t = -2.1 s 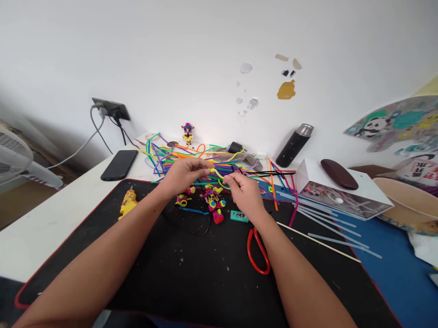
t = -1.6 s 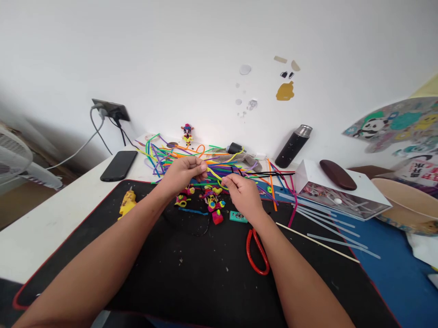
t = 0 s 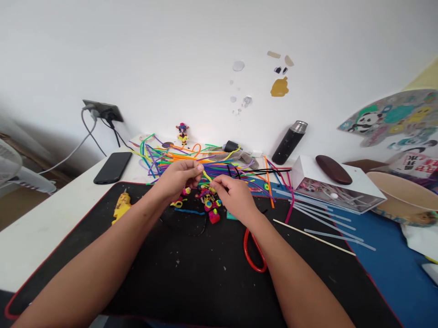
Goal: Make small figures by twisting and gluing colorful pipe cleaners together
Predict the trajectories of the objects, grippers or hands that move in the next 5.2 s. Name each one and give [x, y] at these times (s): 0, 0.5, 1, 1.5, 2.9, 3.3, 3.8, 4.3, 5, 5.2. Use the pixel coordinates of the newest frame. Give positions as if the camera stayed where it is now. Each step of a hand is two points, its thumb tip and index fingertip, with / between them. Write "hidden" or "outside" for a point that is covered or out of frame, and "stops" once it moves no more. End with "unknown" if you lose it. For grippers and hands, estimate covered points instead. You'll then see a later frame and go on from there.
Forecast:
yellow pipe cleaner: [207, 177] [216, 189] [215, 183] [212, 180] [209, 186] [208, 189] [209, 185] [212, 179] [225, 167] [224, 168]
small coiled yellow pipe cleaner piece: [213, 190] [213, 190] [213, 190] [213, 190] [213, 190] [213, 190] [213, 190] [213, 190] [214, 179] [214, 176]
left hand: [210, 167]/[199, 178] [216, 171]/[206, 176] [215, 177]/[210, 182] [212, 173]/[205, 180] [211, 183]/[208, 186] [209, 185]/[205, 190] [210, 180]/[206, 185] [211, 175]/[209, 180] [218, 190]/[212, 192] [220, 187]/[215, 189]
right hand: [211, 183]/[211, 189] [212, 177]/[211, 187] [212, 185]/[216, 195] [214, 180]/[217, 192] [210, 186]/[213, 195] [210, 187]/[211, 196] [212, 185]/[213, 194] [216, 180]/[216, 187] [227, 171]/[227, 179] [226, 171]/[225, 179]

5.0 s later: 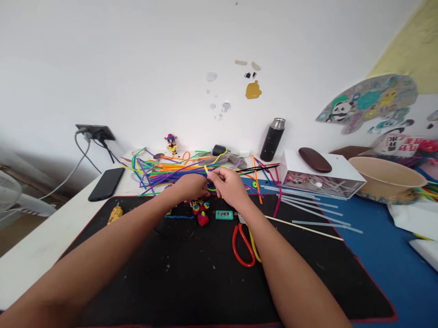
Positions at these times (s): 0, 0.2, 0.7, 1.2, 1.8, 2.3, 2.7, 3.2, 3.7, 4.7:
yellow pipe cleaner: [207, 170] [206, 171] [206, 170] [202, 171] [200, 172] [200, 173] [200, 174] [200, 172] [199, 173] [195, 178]
small coiled yellow pipe cleaner piece: [197, 182] [197, 179] [196, 171] [198, 177] [198, 179] [199, 182] [200, 182] [200, 180] [199, 178] [193, 183]
left hand: [207, 193]/[201, 196] [209, 190]/[204, 192] [193, 169]/[190, 173] [196, 176]/[196, 177] [198, 177]/[198, 177] [199, 178]/[200, 180] [201, 184]/[200, 179] [202, 181]/[201, 180] [200, 179]/[199, 179] [195, 177]/[193, 175]
right hand: [208, 174]/[210, 181] [208, 174]/[209, 181] [206, 172]/[210, 180] [202, 174]/[205, 178] [202, 174]/[205, 180] [201, 174]/[205, 182] [202, 173]/[206, 182] [202, 174]/[206, 182] [202, 174]/[205, 183] [196, 183]/[198, 190]

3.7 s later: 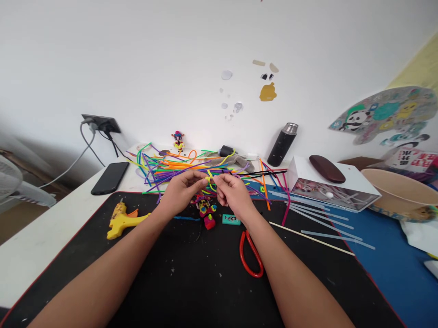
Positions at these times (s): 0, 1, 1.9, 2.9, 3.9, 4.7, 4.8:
yellow pipe cleaner: [210, 175] [205, 179] [205, 185] [211, 192] [210, 185] [208, 189] [210, 190]
small coiled yellow pipe cleaner piece: [209, 179] [203, 184] [204, 189] [205, 199] [208, 189] stops
left hand: [211, 181]/[209, 181] [207, 178]/[203, 176] [205, 183]/[204, 182] [213, 193]/[208, 191] [212, 185]/[207, 185] [210, 189]/[206, 188] [211, 191]/[208, 189]
right hand: [213, 176]/[215, 185] [206, 184]/[206, 192] [204, 194]/[208, 201] [210, 181]/[213, 190] [207, 184]/[211, 196] [210, 187]/[212, 196] [211, 185]/[213, 194]

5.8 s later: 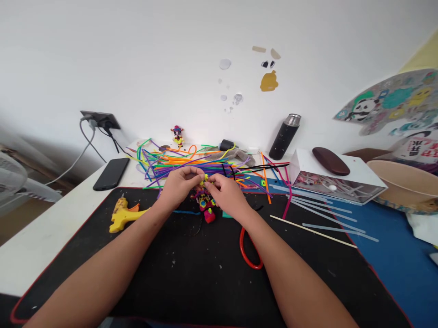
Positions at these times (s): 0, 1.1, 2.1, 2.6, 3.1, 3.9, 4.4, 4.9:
yellow pipe cleaner: [206, 178] [212, 186] [206, 182] stops
small coiled yellow pipe cleaner piece: [203, 182] [206, 192] hidden hidden [204, 187] [199, 181] hidden hidden
left hand: [208, 176]/[203, 177] [212, 186]/[210, 186] [207, 178]/[205, 178] [207, 180]/[206, 181] [209, 189]/[210, 179] [207, 182]/[206, 180] stops
right hand: [206, 184]/[205, 185] [209, 173]/[212, 182] [205, 177]/[205, 182] [204, 178]/[213, 188] [207, 176]/[213, 186] [202, 179]/[209, 187] stops

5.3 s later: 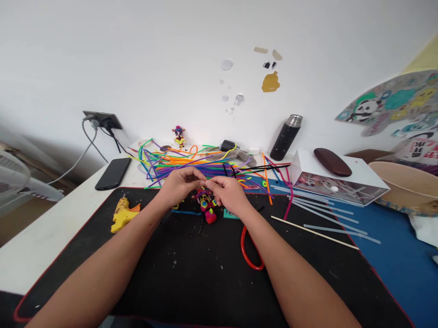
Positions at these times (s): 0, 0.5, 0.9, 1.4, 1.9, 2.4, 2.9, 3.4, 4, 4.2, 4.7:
yellow pipe cleaner: hidden hidden hidden [203, 180] [205, 180] [206, 181] [204, 183] [198, 168] [193, 165] [191, 163] [197, 171]
small coiled yellow pipe cleaner piece: hidden hidden hidden [202, 180] [203, 180] [204, 184] [201, 186] [194, 168] [190, 166] [188, 165] [192, 173]
left hand: [210, 183]/[204, 183] [209, 182]/[204, 181] [209, 179]/[208, 180] [209, 181]/[205, 183] [210, 181]/[206, 180] [208, 182]/[205, 179] [207, 185]/[204, 181] [197, 169]/[193, 167] [192, 169]/[193, 163] [189, 167]/[189, 163] [194, 170]/[195, 168]
right hand: [206, 182]/[203, 188] [204, 181]/[206, 188] [205, 178]/[209, 187] [206, 179]/[208, 188] [207, 181]/[209, 181] [210, 181]/[210, 182] [208, 183]/[210, 186] [211, 176]/[211, 182] [206, 181]/[208, 186] [202, 175]/[204, 180] [206, 173]/[209, 173]

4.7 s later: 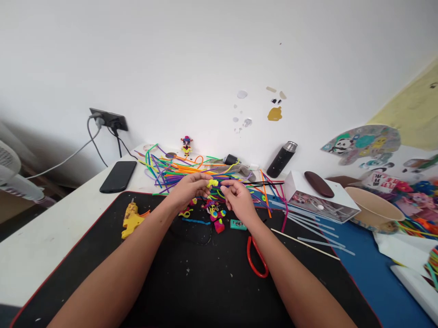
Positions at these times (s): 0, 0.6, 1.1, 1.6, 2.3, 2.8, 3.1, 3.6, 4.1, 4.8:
yellow pipe cleaner: [214, 183] [220, 188] [226, 190] [225, 190] [226, 192] [225, 189] [226, 189] [227, 189] stops
small coiled yellow pipe cleaner piece: [210, 184] [216, 188] [220, 187] [222, 188] [224, 192] stops
left hand: [213, 182]/[212, 180] [221, 183]/[218, 183] [227, 192]/[220, 193] [231, 195]/[222, 195] [230, 196]/[224, 195] [233, 194]/[224, 193] [233, 193]/[226, 190] stops
right hand: [222, 186]/[222, 186] [224, 186]/[223, 191] [231, 188]/[229, 196] [226, 191]/[226, 194] [230, 191]/[230, 195] [231, 189]/[231, 195] [230, 191]/[225, 189] [232, 191]/[228, 193] [230, 192]/[228, 194] [230, 192]/[232, 196]

